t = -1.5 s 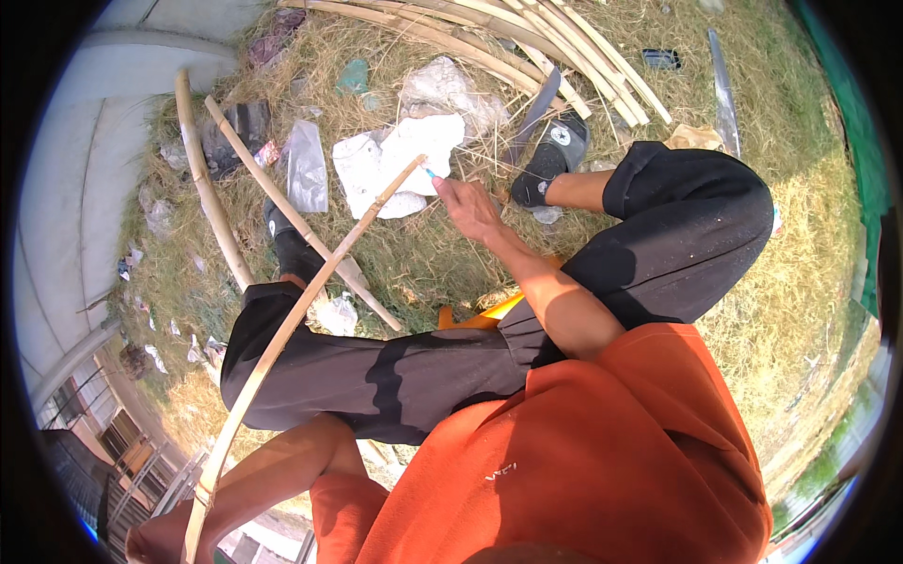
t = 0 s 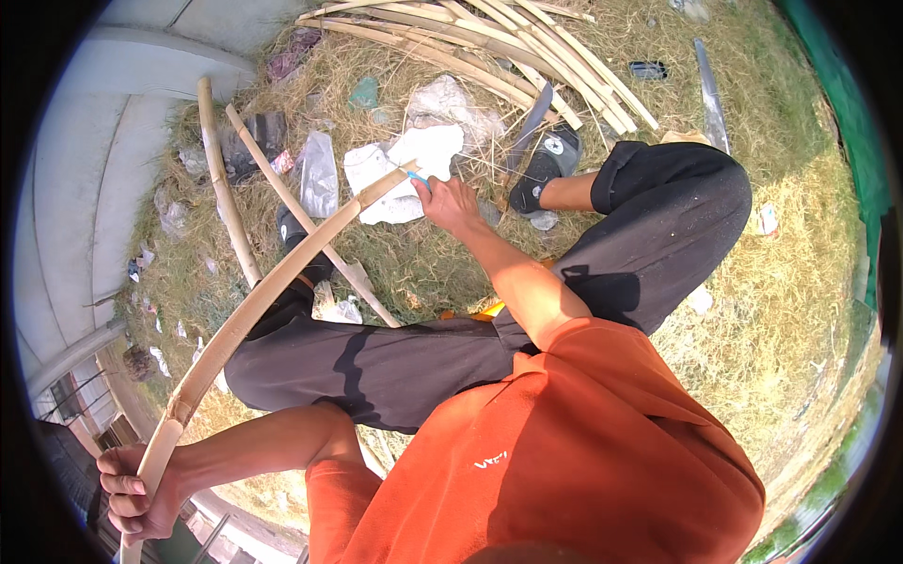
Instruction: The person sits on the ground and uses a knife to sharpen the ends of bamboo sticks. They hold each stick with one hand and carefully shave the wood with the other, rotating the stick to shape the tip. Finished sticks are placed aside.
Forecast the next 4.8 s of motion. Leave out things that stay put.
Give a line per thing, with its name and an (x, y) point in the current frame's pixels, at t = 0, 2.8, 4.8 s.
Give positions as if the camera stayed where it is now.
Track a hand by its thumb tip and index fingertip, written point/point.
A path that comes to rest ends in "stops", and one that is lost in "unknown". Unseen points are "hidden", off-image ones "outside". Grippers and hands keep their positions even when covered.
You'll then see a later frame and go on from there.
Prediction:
blue-handled knife: (416, 179) (386, 191) (416, 173)
right hand: (418, 181)/(434, 193) (393, 199)/(416, 212) (420, 177)/(435, 195)

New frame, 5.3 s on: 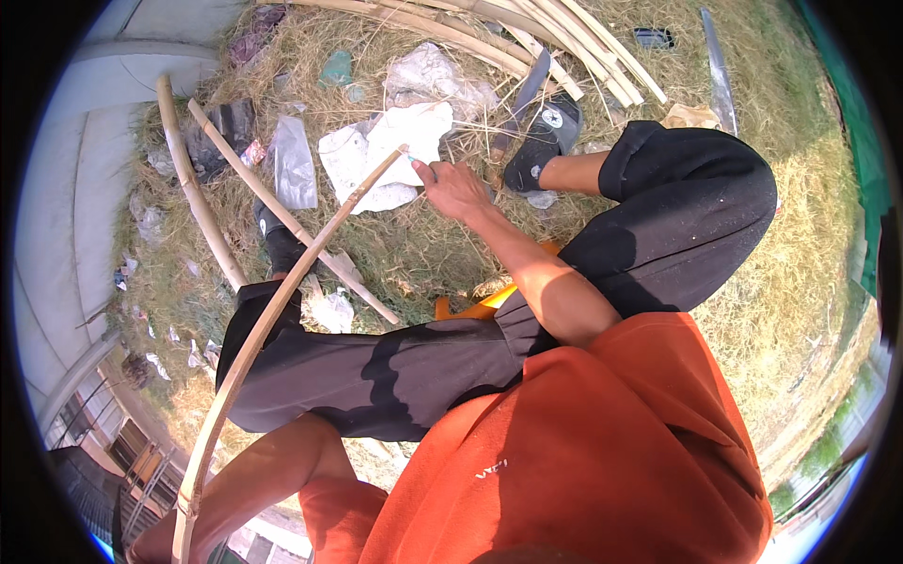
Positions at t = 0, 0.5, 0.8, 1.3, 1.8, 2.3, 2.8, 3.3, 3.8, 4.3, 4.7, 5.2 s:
long split bamboo strip: hidden (269, 323) (266, 315) (243, 315) (226, 332) (254, 345) (277, 353) (258, 405) (252, 420) (223, 489) (241, 516) (249, 485)
blue-handled knife: (415, 162) (413, 156) (422, 164) (415, 156) (412, 161) (419, 170) (418, 176) (291, 404) (399, 217) (282, 520) (289, 416) (303, 412)
right hand: (414, 161)/(428, 182) (413, 161)/(427, 180) (424, 169)/(438, 191) (419, 158)/(440, 183) (411, 164)/(430, 186) (417, 171)/(433, 194) (421, 181)/(437, 201) (313, 424)/(335, 406) (406, 245)/(429, 255) (306, 542)/(324, 514) (310, 445)/(341, 427) (325, 438)/(351, 413)

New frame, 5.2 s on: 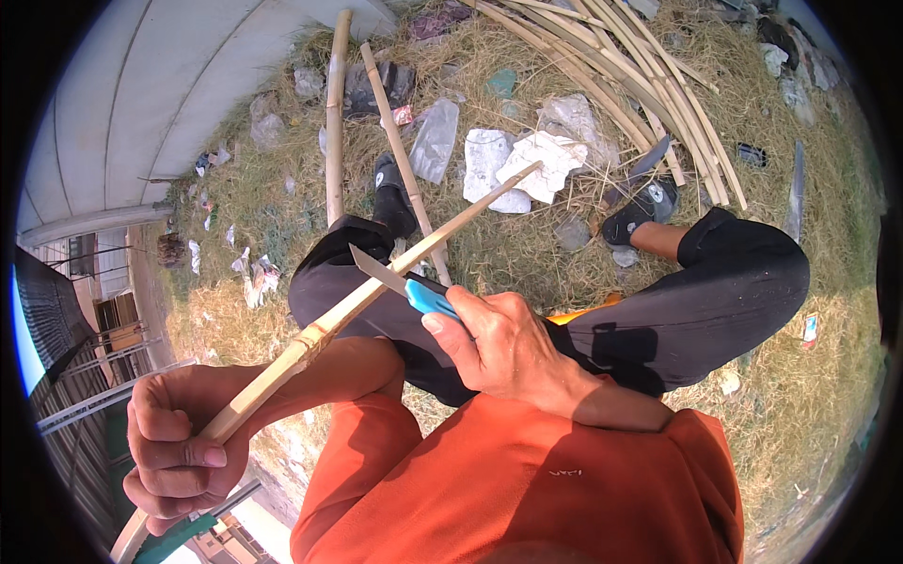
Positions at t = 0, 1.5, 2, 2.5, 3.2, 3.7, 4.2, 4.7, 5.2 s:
long split bamboo strip: (332, 321) (378, 282) (378, 285) (300, 304) (239, 341) (202, 316) (294, 211) (363, 218) (369, 218)
blue-handled knife: (418, 293) (508, 215) (560, 196) (528, 215) (534, 209) (496, 203) (441, 161) (484, 111) (496, 111)
left hand: (149, 526)/(189, 500) (150, 513)/(181, 494) (162, 507)/(182, 497) (107, 416)/(99, 404) (166, 424)/(124, 368) (121, 392)/(74, 318) unknown
right hand: (431, 319)/(454, 318) (515, 233)/(527, 253) (557, 205)/(560, 229) (519, 238)/(525, 254) (533, 230)/(531, 260) (455, 248)/(474, 215) (429, 182)/(440, 160) (484, 129)/(487, 112) (493, 126)/(498, 103)

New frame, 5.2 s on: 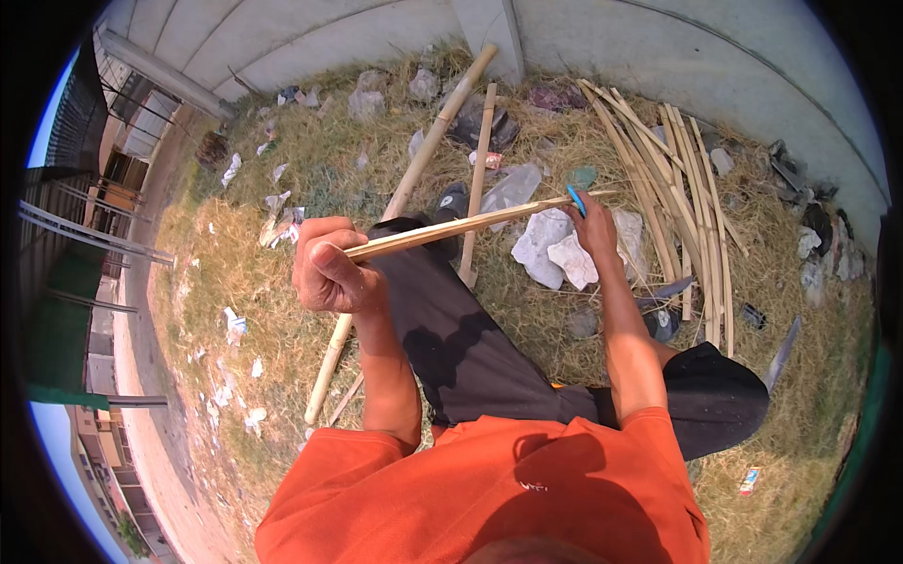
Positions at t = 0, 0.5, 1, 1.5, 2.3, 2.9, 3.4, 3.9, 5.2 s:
long split bamboo strip: (466, 224) (489, 221) (520, 234) (557, 240) (546, 181) (605, 191) (566, 139) (499, 240) (499, 243)
blue-handled knife: (574, 196) (460, 285) (462, 306) (521, 293) (596, 254) (589, 206) (650, 229) (466, 277) (497, 299)
left hand: (324, 255)/(352, 233) (401, 253)/(380, 230) (424, 265)/(400, 258) (468, 268)/(455, 266) (479, 162)/(456, 141) (539, 171)/(521, 151) (334, 41)/(338, 34) (251, 275)/(331, 268) (309, 336)/(340, 266)
right hand: (567, 207)/(578, 191) (477, 331)/(474, 304) (483, 350)/(508, 348) (526, 325)/(554, 323) (609, 267)/(582, 301) (593, 227)/(604, 239) (650, 242)/(638, 260) (479, 307)/(492, 314) (506, 332)/(513, 330)

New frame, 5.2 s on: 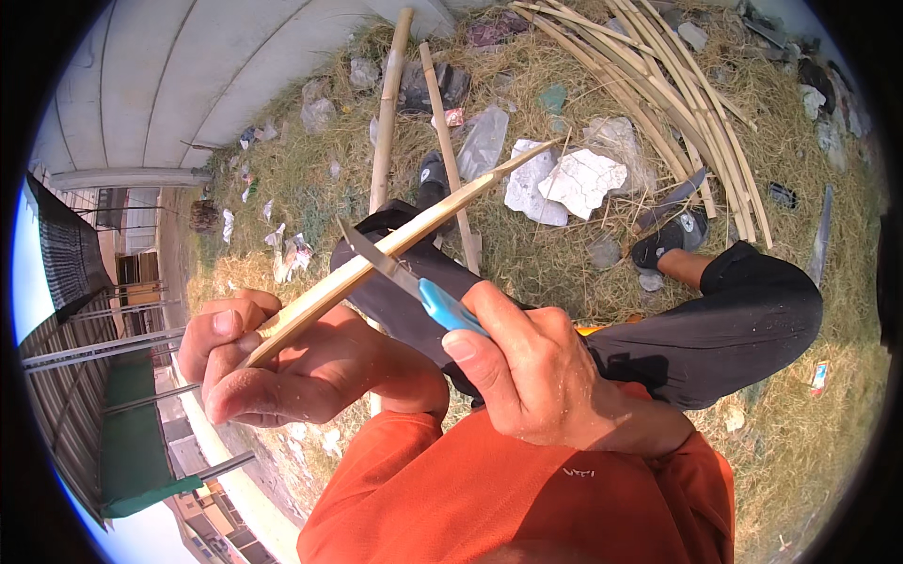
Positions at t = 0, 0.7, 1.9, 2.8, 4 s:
long split bamboo strip: (395, 244) (366, 286) (395, 315) (453, 227) (353, 246)
blue-handled knife: (435, 299) (570, 217) (383, 370) (485, 223) (495, 231)
left hand: (212, 430)/(234, 345) (215, 393)/(240, 301) (287, 398)/(265, 387) (251, 424)/(238, 374) (69, 423)/(100, 441)
right hand: (449, 340)/(471, 325) (566, 227)/(579, 241) (448, 356)/(490, 354) (516, 243)/(535, 249) (502, 248)/(512, 275)

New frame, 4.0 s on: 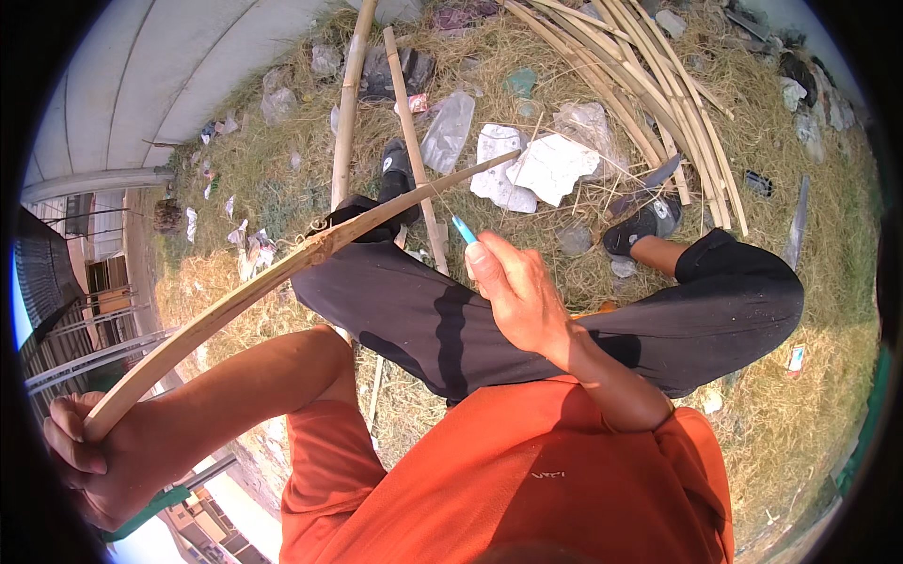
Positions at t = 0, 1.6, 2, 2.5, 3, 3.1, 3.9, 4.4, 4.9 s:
long split bamboo strip: (313, 251) (300, 317) (309, 308) (343, 294) (339, 189) (345, 150) (309, 36) (299, 61) (301, 108)
blue-handled knife: (463, 228) (478, 242) (410, 287) (461, 228) (455, 172) (466, 157) (559, 175) (436, 133) (488, 177)
right hand: (472, 248)/(483, 274) (493, 244)/(496, 283) (426, 320)/(451, 320) (475, 243)/(494, 255) (468, 204)/(493, 210) (477, 179)/(504, 195) (535, 217)/(508, 225) (447, 147)/(457, 170) (496, 181)/(506, 202)

